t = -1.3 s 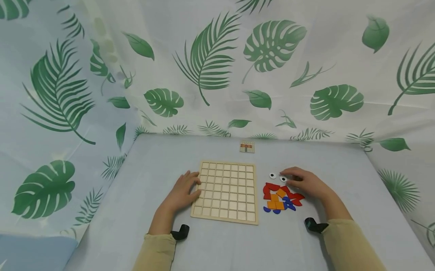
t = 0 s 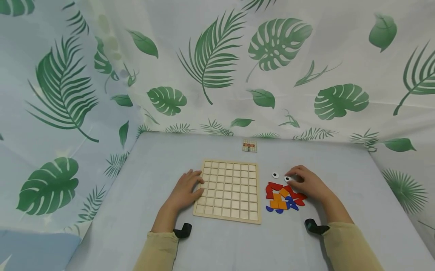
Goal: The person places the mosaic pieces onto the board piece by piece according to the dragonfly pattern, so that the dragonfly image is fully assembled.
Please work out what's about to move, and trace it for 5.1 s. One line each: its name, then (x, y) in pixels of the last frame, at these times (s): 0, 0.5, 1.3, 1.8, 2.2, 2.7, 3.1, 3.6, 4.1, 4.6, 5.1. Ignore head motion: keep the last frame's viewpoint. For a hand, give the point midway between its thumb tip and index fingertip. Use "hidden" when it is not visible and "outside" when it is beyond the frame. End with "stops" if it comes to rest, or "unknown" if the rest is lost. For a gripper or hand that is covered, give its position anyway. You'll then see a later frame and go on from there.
white eye tile: (287, 178) (286, 173) (244, 166) (225, 168) (221, 170) stops
right hand: (293, 179) (292, 175) (251, 167) (232, 168) (227, 170) (227, 170) (227, 170) (230, 167) (261, 162) (282, 172) (282, 174)

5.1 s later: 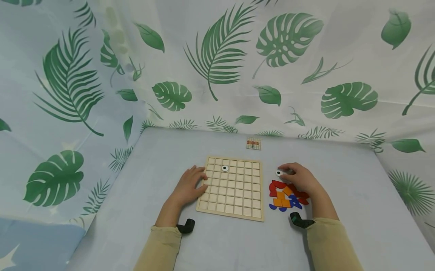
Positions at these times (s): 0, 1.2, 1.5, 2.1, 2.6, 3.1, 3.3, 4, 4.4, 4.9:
white eye tile: (279, 173) (279, 173) (280, 173) (278, 169) (262, 162) (247, 163) (243, 165) (233, 168) stops
right hand: (286, 173) (286, 173) (285, 173) (285, 171) (269, 163) (253, 164) (250, 165) (240, 168) stops

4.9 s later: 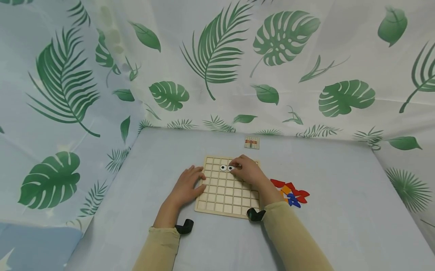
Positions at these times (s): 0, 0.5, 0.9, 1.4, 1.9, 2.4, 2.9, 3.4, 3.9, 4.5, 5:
red quarter-circle tile: (304, 193) (304, 193) (304, 193) (304, 193) (304, 193) (304, 193) (304, 191) (303, 191) (304, 190) (289, 182) (261, 175)
right hand: (237, 168) (237, 168) (255, 166) (295, 179) (308, 188) (308, 192) (308, 191) (308, 191) (308, 190) (294, 184) (266, 176)

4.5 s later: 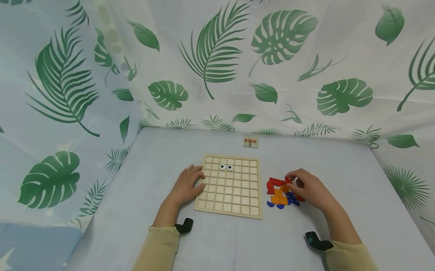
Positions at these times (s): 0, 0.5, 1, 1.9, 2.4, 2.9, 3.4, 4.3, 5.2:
red quarter-circle tile: (288, 181) (260, 173) (241, 170) (230, 172) stops
right hand: (292, 182) (265, 175) (246, 171) (234, 174) (234, 174) (234, 175) (256, 176) (304, 191) (305, 195)

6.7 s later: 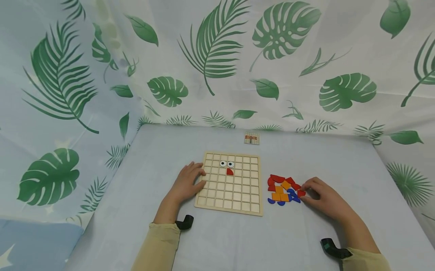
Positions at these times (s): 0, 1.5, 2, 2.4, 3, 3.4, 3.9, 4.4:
red quarter-circle tile: (301, 193) (263, 180) (243, 176) (234, 175) (229, 177) stops
right hand: (306, 195) (269, 182) (249, 178) (240, 177) (236, 178) stops

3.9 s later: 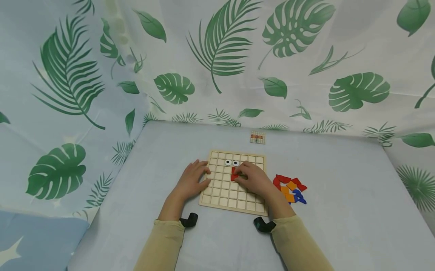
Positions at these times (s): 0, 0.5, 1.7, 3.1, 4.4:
right hand: (242, 177) (241, 177) (303, 174) (309, 187) (310, 186)

